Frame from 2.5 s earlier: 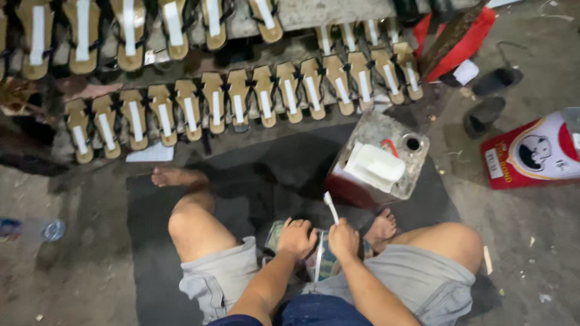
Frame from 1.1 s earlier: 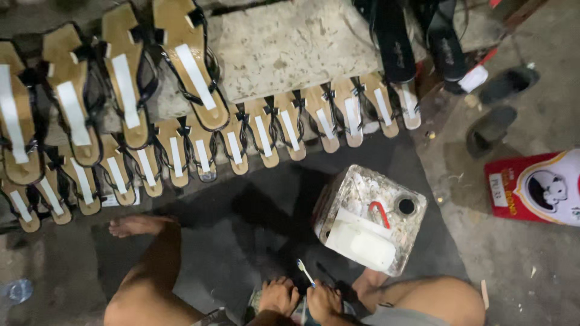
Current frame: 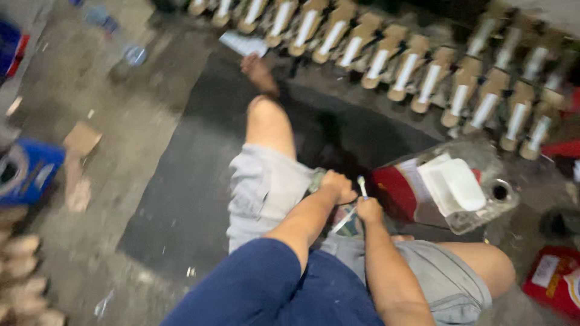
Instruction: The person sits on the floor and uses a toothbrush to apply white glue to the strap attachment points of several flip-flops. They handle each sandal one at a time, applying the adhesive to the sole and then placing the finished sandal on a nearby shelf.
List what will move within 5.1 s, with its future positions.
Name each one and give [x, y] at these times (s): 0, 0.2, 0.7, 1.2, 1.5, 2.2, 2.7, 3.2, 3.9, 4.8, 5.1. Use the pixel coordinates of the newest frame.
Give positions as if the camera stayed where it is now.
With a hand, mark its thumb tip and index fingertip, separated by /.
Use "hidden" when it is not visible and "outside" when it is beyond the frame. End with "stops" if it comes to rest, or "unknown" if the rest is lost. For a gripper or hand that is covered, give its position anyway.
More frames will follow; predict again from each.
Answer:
white and blue toothbrush: [363, 190] [364, 189] [372, 181] [464, 214] [494, 257] [493, 240] [485, 228] [398, 264] [458, 196] [452, 226] [409, 218]
black sandal with tan underside: outside outside outside outside outside [576, 65] [462, 201] [369, 221] [365, 220] [370, 194] [376, 185]
floral patterned cushion: [343, 213] [343, 214] [346, 217] [334, 235] stops
left hand: [356, 196]/[346, 191] [357, 196]/[348, 190] [361, 196]/[348, 189] [375, 187]/[367, 188] [467, 164]/[444, 170] [566, 80]/[555, 94] [398, 243]/[404, 252] [375, 209]/[385, 188] [353, 224]/[352, 189] [357, 224]/[362, 174] [356, 220]/[366, 189]
right hand: [358, 190]/[364, 200] [359, 191]/[364, 198] [365, 185]/[365, 187] [442, 211]/[432, 215] [463, 241]/[464, 240] [472, 229]/[468, 229] [436, 250]/[427, 216] [349, 271]/[376, 271] [463, 209]/[460, 204] [451, 238]/[458, 228] [411, 239]/[413, 231]

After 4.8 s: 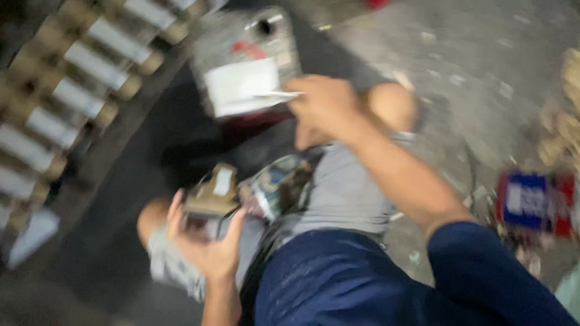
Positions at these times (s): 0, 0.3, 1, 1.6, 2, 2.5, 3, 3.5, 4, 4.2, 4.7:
white and blue toothbrush: [285, 94] [257, 154] [257, 206] [269, 212] [266, 212] [266, 216] [266, 220] [265, 210] [275, 220] [271, 210] [280, 224]
black sandal with tan underside: [216, 195] [175, 209] [154, 230] [165, 231] [177, 242] [181, 259] [183, 263] [197, 274] [197, 281] [200, 282] [192, 284]
left hand: [246, 214]/[183, 208] [240, 218]/[199, 221] [239, 226]/[212, 240] [249, 230]/[209, 243] [252, 241]/[204, 237] [253, 265]/[197, 236] [250, 270]/[198, 222] [247, 278]/[212, 211] [238, 275]/[209, 208] [241, 272]/[211, 211] [216, 256]/[198, 202]
right hand: [297, 104]/[290, 87] [278, 166]/[272, 157] [264, 207]/[258, 200] [272, 212]/[266, 206] [269, 209]/[264, 204] [270, 210]/[265, 204] [270, 217]/[265, 211] [268, 206]/[264, 198] [278, 210]/[272, 205] [274, 203]/[271, 197] [283, 211]/[278, 208]

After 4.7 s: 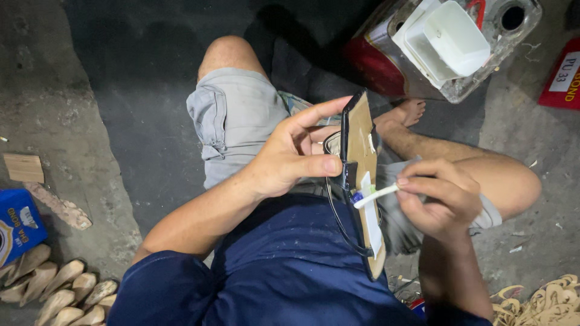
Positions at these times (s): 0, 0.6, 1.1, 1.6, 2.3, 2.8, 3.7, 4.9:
white and blue toothbrush: [385, 191] [396, 181] [400, 147] [446, 173] [478, 52] [480, 104] [393, 145] [377, 178]
black sandal with tan underside: [362, 184] [366, 187] [360, 194] [354, 96] [330, 84] [338, 95] [388, 107] [364, 84]
left hand: [337, 166]/[353, 101] [342, 184]/[359, 113] [327, 185]/[362, 113] [277, 69]/[317, 39] [296, 89]/[339, 107] [303, 94]/[344, 113] [347, 137]/[376, 98] [333, 121]/[351, 66]
right hand: [398, 184]/[406, 180] [412, 181]/[418, 174] [405, 160]/[410, 157] [379, 189]/[382, 168] [479, 67]/[484, 57] [490, 118]/[495, 108] [399, 151]/[407, 145] [381, 178]/[393, 173]

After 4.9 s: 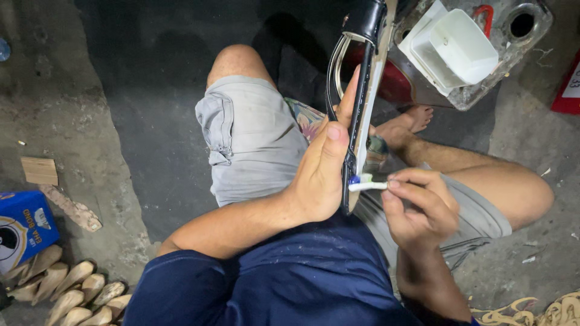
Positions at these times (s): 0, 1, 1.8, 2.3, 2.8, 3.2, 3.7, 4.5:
white and blue toothbrush: [381, 186] [390, 180] [383, 195] [383, 210] [506, 186] [495, 113] [481, 52] [387, 180]
black sandal with tan underside: [367, 95] [379, 101] [373, 97] [373, 96] [418, 114] [400, 120] [369, 123] [375, 125]
left hand: [336, 131]/[354, 76] [349, 137]/[366, 86] [341, 125]/[360, 71] [336, 115]/[359, 75] [389, 162]/[393, 119] [393, 147]/[387, 109] [366, 147]/[358, 112] [357, 154]/[354, 159]
right hand: [385, 186]/[396, 181] [399, 183]/[409, 178] [390, 197]/[400, 191] [385, 209]/[395, 200] [444, 150]/[467, 150] [461, 126]/[477, 111] [491, 55]/[494, 47] [388, 182]/[394, 174]

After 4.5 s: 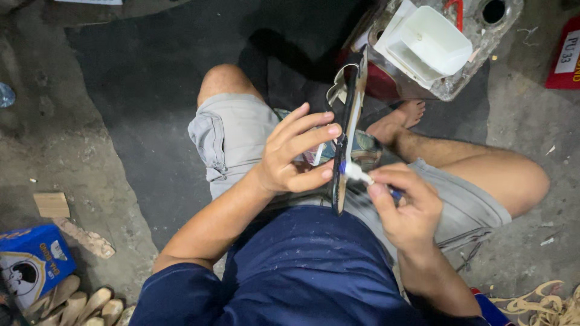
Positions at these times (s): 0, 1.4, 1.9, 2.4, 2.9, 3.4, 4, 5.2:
white and blue toothbrush: [372, 182] [406, 129] [398, 140] [394, 152] [426, 155] [391, 155] [426, 179] [383, 155]
black sandal with tan underside: [349, 131] [352, 176] [344, 180] [328, 193] [328, 178] [340, 184] [336, 175] [337, 180]
left hand: [337, 160]/[330, 167] [338, 176]/[359, 132] [337, 170]/[361, 117] [330, 166]/[358, 115] [323, 140]/[332, 147] [333, 152]/[340, 163] [321, 131]/[333, 145] [326, 133]/[342, 142]
right hand: [373, 184]/[377, 176] [408, 142]/[417, 131] [407, 145]/[417, 138] [408, 155]/[416, 144] [424, 155]/[428, 149] [402, 155]/[407, 145] [433, 173]/[435, 164] [387, 159]/[388, 149]

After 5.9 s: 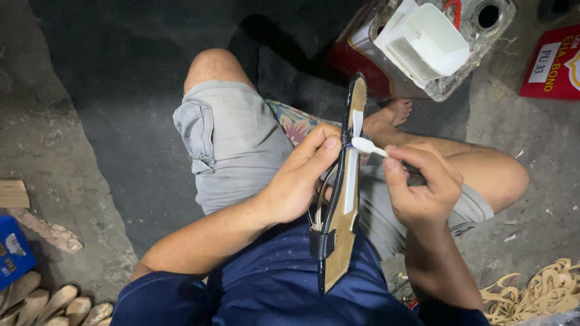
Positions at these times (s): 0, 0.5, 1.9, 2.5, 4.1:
white and blue toothbrush: [381, 152] [375, 173] [368, 218] [442, 227] hidden
black sandal with tan underside: [343, 184] [347, 170] [343, 154] [344, 164] hidden
left hand: [334, 141]/[346, 153] [333, 136]/[344, 147] [330, 134]/[344, 139] [328, 124]/[344, 134] outside
right hand: [390, 158]/[394, 150] [380, 176]/[384, 168] [378, 211]/[381, 204] [425, 227]/[415, 205] outside

